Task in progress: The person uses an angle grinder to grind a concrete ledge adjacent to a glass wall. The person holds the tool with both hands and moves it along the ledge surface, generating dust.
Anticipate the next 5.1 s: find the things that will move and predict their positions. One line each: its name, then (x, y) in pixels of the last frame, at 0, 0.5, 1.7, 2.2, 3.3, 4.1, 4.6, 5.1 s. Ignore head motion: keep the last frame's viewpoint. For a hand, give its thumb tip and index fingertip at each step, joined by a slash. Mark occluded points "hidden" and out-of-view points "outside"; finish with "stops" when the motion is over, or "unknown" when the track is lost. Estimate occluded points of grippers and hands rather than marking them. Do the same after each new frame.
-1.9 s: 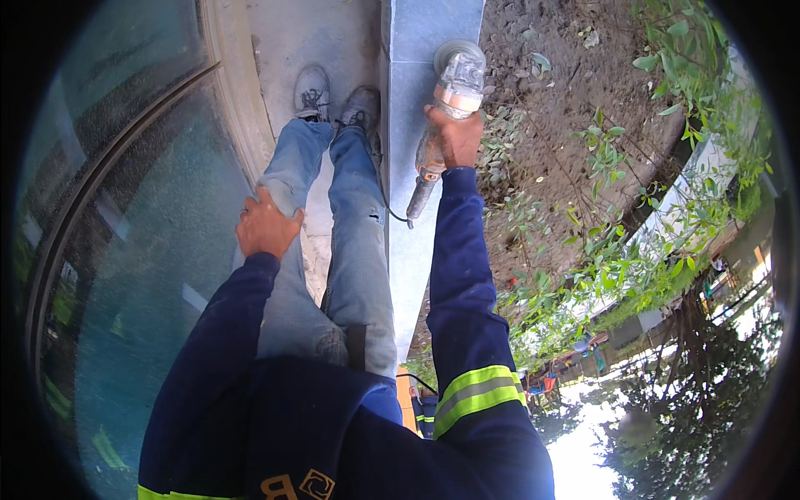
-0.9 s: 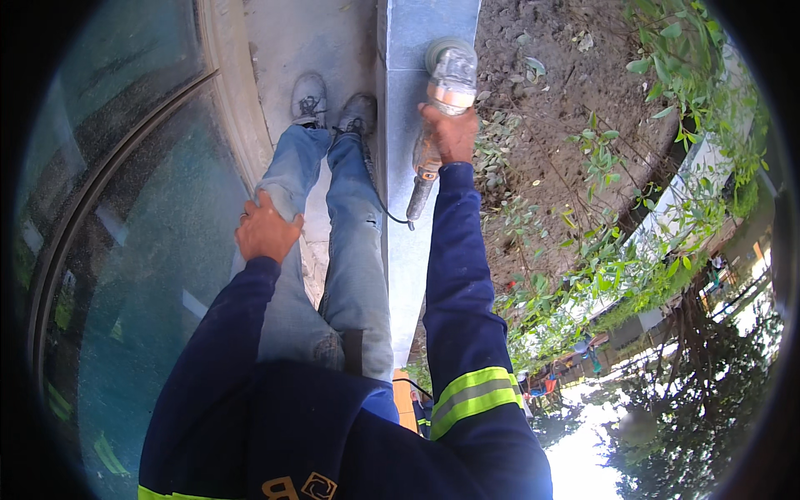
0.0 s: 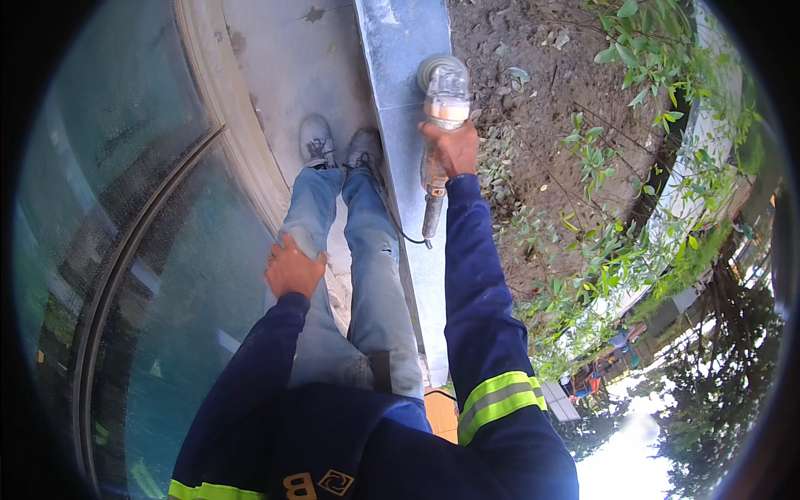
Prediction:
dusty orange corded angle grinder: (445, 126) (441, 141) (401, 168) (404, 160) (420, 167) (423, 146) (422, 159) (412, 143)
right hand: (426, 125)/(443, 114) (421, 140)/(445, 135) (387, 173)/(413, 165) (388, 164)/(415, 157) (399, 166)/(423, 160) (404, 146)/(427, 141) (402, 158)/(428, 152) (394, 144)/(422, 140)

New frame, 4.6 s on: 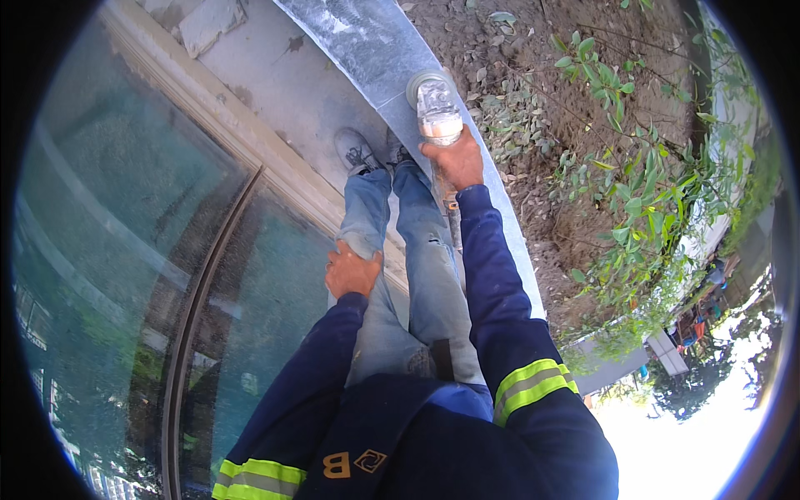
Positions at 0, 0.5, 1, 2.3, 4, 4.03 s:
dusty orange corded angle grinder: (442, 139) (427, 126) (439, 106) (429, 106) (449, 107) (446, 104)
right hand: (420, 145)/(447, 129) (407, 134)/(437, 120) (414, 115)/(440, 100) (410, 114)/(441, 102) (427, 112)/(453, 103) (426, 109)/(452, 100)

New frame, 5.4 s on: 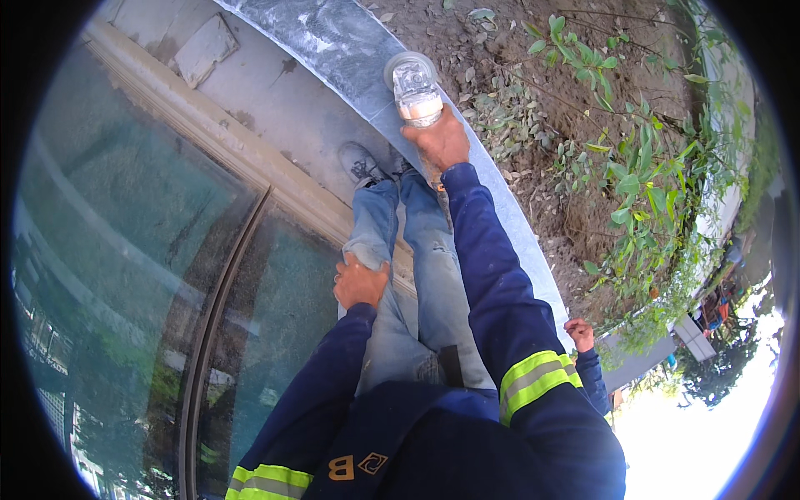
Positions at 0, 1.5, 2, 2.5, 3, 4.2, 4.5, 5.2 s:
dusty orange corded angle grinder: (422, 120) (431, 149) (425, 153) (404, 144) (433, 117) (445, 114) (399, 110) (404, 121)
right hand: (404, 130)/(435, 113) (412, 160)/(442, 141) (408, 164)/(436, 145) (387, 158)/(416, 135) (411, 128)/(441, 109) (424, 124)/(452, 107) (382, 127)/(412, 103) (385, 137)/(414, 111)

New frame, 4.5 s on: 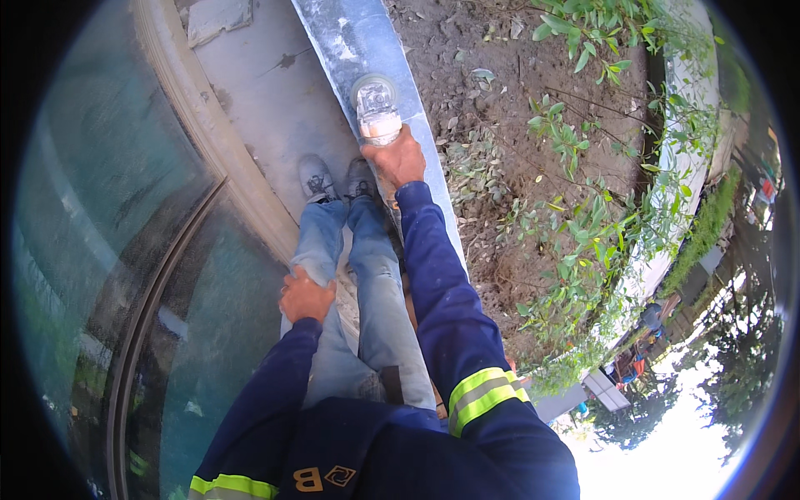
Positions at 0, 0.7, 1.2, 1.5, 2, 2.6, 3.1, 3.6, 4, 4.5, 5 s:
dusty orange corded angle grinder: (382, 137) (383, 148) (380, 141) (387, 147) (371, 129) (384, 116) (385, 105) (365, 102) (388, 87) (374, 93) (353, 91)
right hand: (364, 148)/(394, 134) (364, 158)/(393, 142) (359, 151)/(388, 134) (365, 155)/(391, 139) (352, 142)/(380, 123) (362, 125)/(389, 109) (364, 112)/(386, 98) (343, 115)/(372, 99) (366, 93)/(387, 83) (355, 100)/(380, 86) (333, 105)/(364, 87)

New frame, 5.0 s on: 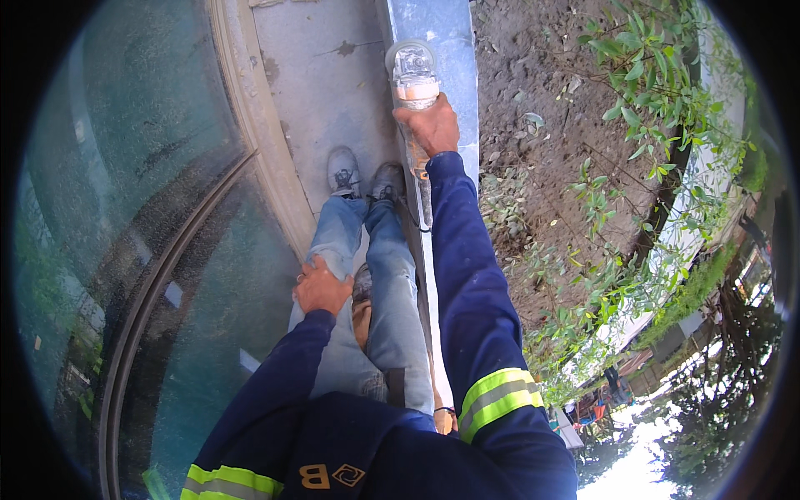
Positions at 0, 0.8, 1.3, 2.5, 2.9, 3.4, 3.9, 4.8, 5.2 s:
dusty orange corded angle grinder: (419, 104) (427, 99) (422, 91) (431, 169) (435, 148) (457, 155) (437, 138) (445, 123) (442, 121)
right hand: (398, 112)/(428, 102) (406, 104)/(435, 96) (399, 97)/(430, 90) (408, 172)/(434, 158) (413, 152)/(432, 136) (433, 154)/(450, 141) (414, 141)/(434, 124) (422, 121)/(439, 107) (418, 121)/(434, 108)

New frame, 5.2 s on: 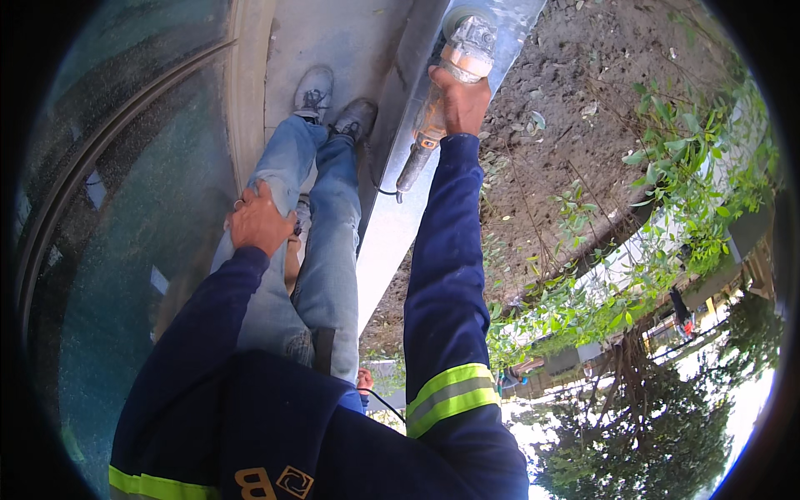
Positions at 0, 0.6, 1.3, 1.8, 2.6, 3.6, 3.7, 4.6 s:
dusty orange corded angle grinder: (458, 80) (463, 59) (462, 56) (425, 120) (426, 150) (430, 162) (431, 152) (395, 118)
left hand: (289, 216)/(260, 188) (289, 214)/(258, 182) (288, 215)/(257, 186) (287, 219)/(255, 186) (289, 219)/(260, 195) (283, 221)/(253, 194) (283, 219)/(253, 191) (274, 201)/(242, 164)
right hand: (435, 69)/(454, 64) (443, 49)/(461, 45) (442, 45)/(458, 40) (406, 113)/(429, 106) (406, 141)/(431, 139) (413, 150)/(432, 148) (417, 140)/(435, 138) (371, 123)/(401, 129)

